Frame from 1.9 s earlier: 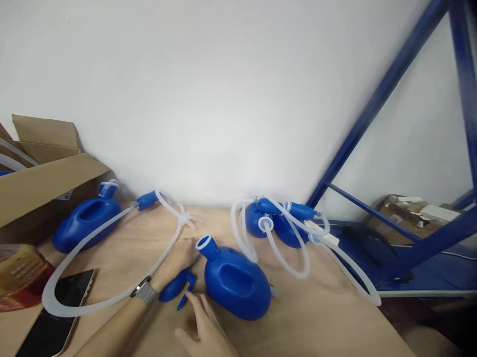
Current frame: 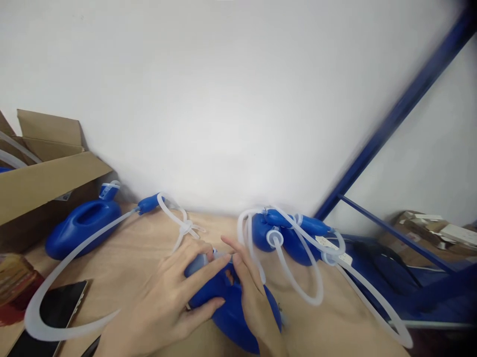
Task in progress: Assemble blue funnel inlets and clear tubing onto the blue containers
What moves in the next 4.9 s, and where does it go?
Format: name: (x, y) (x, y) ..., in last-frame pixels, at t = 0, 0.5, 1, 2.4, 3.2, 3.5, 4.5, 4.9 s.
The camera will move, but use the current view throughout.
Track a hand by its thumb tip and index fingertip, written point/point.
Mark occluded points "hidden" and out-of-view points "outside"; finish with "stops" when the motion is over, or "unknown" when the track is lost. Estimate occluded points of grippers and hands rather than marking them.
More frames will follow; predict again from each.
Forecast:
blue funnel inlet with handle: (211, 288) (209, 285) (220, 293) (175, 311) (172, 294) stops
translucent cap with strap: (198, 265) (203, 256) hidden (148, 318) (157, 297) stops
left hand: (215, 287)/(229, 261) (209, 261)/(220, 256) (213, 269)/(229, 264) (173, 278)/(181, 271) (199, 232)/(200, 222) (209, 262)/(216, 245) (217, 274)/(214, 250) (216, 270)/(213, 253)
right hand: (238, 253)/(223, 239) (223, 263)/(212, 249) (229, 280)/(239, 281) (281, 308)/(270, 298) (262, 290)/(254, 286) (259, 295)/(257, 292) (267, 297)/(261, 298) (268, 298)/(260, 300)

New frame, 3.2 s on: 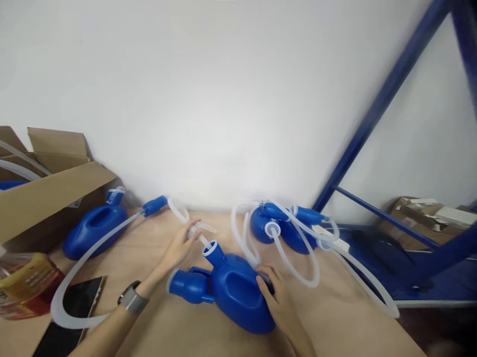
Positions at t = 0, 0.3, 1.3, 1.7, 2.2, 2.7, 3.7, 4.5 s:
blue funnel inlet with handle: (191, 286) (191, 286) (191, 286) (191, 286) (191, 286) (191, 286) (191, 286) (176, 295)
clear corrugated tube with lid: (234, 212) (234, 212) (236, 212) (237, 210) (235, 211) (222, 211) (233, 211) (248, 185)
left hand: (200, 227)/(201, 219) (211, 253)/(217, 238) (219, 264)/(215, 242) (217, 260)/(214, 246) (221, 252)/(219, 244) (220, 249)/(218, 243) (206, 263)/(201, 235) (173, 297)/(187, 271)
right hand: (260, 274)/(253, 273) (258, 279)/(256, 278) (264, 280)/(260, 282) (265, 281)/(260, 284) (250, 279)/(246, 274) (226, 262)/(228, 261) (237, 258)/(239, 251) (278, 157)/(263, 160)

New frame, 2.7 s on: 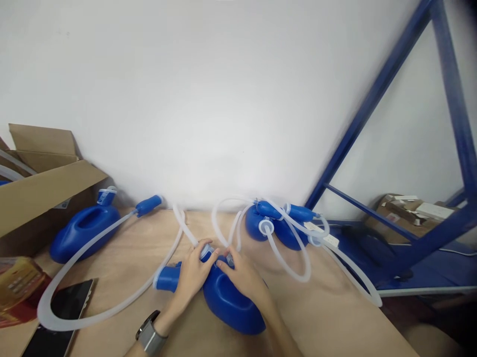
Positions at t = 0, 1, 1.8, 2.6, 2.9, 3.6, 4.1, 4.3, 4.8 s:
blue funnel inlet with handle: (171, 279) (171, 279) (173, 290) (193, 229) (200, 223) (209, 263) (211, 228) (219, 237) (200, 246)
translucent cap with strap: (157, 278) (157, 278) hidden hidden hidden (178, 300) (186, 266) (189, 254) (154, 265)
blue plastic container: (234, 296) (234, 286) stops
clear corrugated tube with lid: (216, 209) (227, 208) (241, 184) (216, 189) stops
left hand: (215, 247)/(213, 242) (201, 261)/(196, 234) (168, 296)/(182, 270) (199, 250)/(206, 223) (204, 249)/(209, 220) (222, 281)/(233, 259) (204, 241)/(186, 203) (188, 246)/(182, 203) (178, 245)/(182, 242)
right hand: (221, 260)/(223, 259) (232, 255)/(234, 249) (270, 156)/(256, 158) (236, 239)/(225, 235) (239, 228)/(234, 239) (248, 234)/(245, 252) (258, 220)/(254, 239) (264, 217)/(256, 237) (229, 256)/(220, 254)

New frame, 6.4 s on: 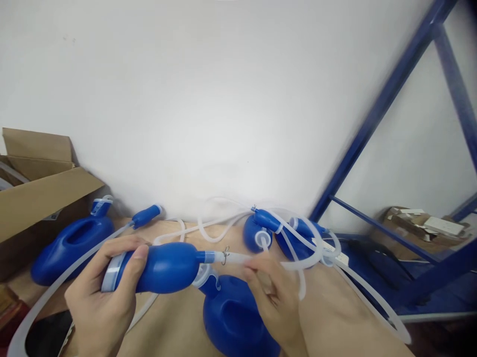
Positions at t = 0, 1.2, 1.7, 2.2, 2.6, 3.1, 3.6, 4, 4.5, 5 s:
blue funnel inlet with handle: (162, 269) (197, 275) (207, 276) (205, 272) (205, 274) (200, 273) (211, 276) (206, 272) (202, 272) (197, 269)
translucent cap with strap: (112, 274) (162, 286) (174, 291) (171, 282) (172, 290) (169, 269) (181, 291) (177, 278) (170, 276) (166, 264)
left hand: (142, 243)/(144, 250) (187, 259)/(189, 260) (194, 264)/(198, 266) (192, 260)/(194, 263) (192, 265)/(195, 269) (189, 252)/(189, 259) (199, 266)/(200, 271) (197, 259)/(199, 265) (191, 259)/(192, 264) (188, 246)/(185, 255)
right hand: (242, 271)/(234, 260) (247, 250)/(238, 261) (249, 245)/(242, 258) (245, 247)/(238, 249) (246, 245)/(239, 252) (246, 254)/(238, 258) (242, 248)/(237, 247) (240, 249)/(233, 255) (241, 256)/(234, 253) (238, 261)/(233, 251)

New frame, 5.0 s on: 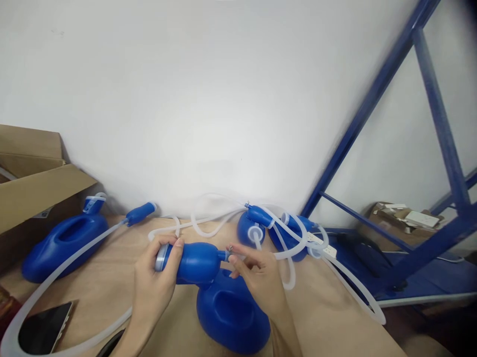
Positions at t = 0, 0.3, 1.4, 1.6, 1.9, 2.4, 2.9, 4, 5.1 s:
blue funnel inlet with handle: (192, 263) (194, 256) hidden hidden (214, 275) (217, 223) stops
translucent cap with strap: (161, 258) (164, 246) hidden hidden (204, 296) (209, 233) stops
blue plastic container: (233, 311) (233, 311) (226, 304) (232, 311) (229, 317) (226, 250) (225, 244) stops
blue plastic container: (66, 245) (66, 245) (66, 245) (66, 245) (66, 245) (66, 245) (86, 245) outside (236, 356)
clear corrugated tube with lid: (10, 345) (10, 345) (10, 345) (10, 345) (10, 345) (10, 345) outside (112, 254) (93, 327)
white plastic ring: hidden hidden hidden hidden hidden hidden hidden (206, 284) (195, 310)
left hand: (181, 239)/(178, 248) (185, 229)/(181, 241) unknown
right hand: (229, 252)/(225, 243) (229, 253)/(224, 240) (242, 300)/(244, 282) (239, 303)/(242, 284) (235, 306)/(239, 291) (236, 243)/(239, 237) (214, 316)/(206, 319) (217, 312)/(208, 274) (220, 353)/(210, 313)

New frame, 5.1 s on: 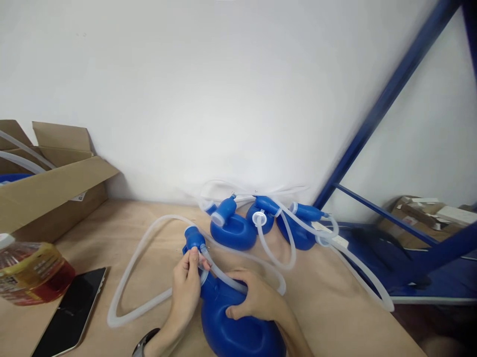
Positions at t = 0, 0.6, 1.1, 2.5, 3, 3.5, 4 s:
blue plastic container: (240, 319) (245, 315) (243, 320) (245, 301) stops
blue funnel inlet with handle: (195, 239) (195, 239) (195, 239) (222, 235) (214, 233) (232, 230) (220, 243)
clear corrugated tube with lid: (123, 283) (110, 273) (144, 246) stops
white plastic ring: (203, 276) (205, 271) (209, 280) (157, 254) (157, 254) (157, 254) hidden
translucent cap with strap: hidden hidden hidden (214, 230) (190, 224) (190, 260) hidden
white plastic ring: hidden hidden hidden hidden (203, 234) (225, 225) (209, 241)
left hand: (193, 245)/(203, 266) (194, 249)/(199, 246) (216, 285)/(199, 302) (220, 236)/(220, 218) (188, 210)/(200, 215) (196, 243)/(192, 239) (211, 249)/(208, 262)
right hand: (226, 317)/(218, 285) (228, 307)/(222, 252) (215, 320)/(212, 284) (227, 265)/(227, 219) (225, 251)/(218, 222) (244, 250)/(238, 218) (232, 268)/(221, 233)

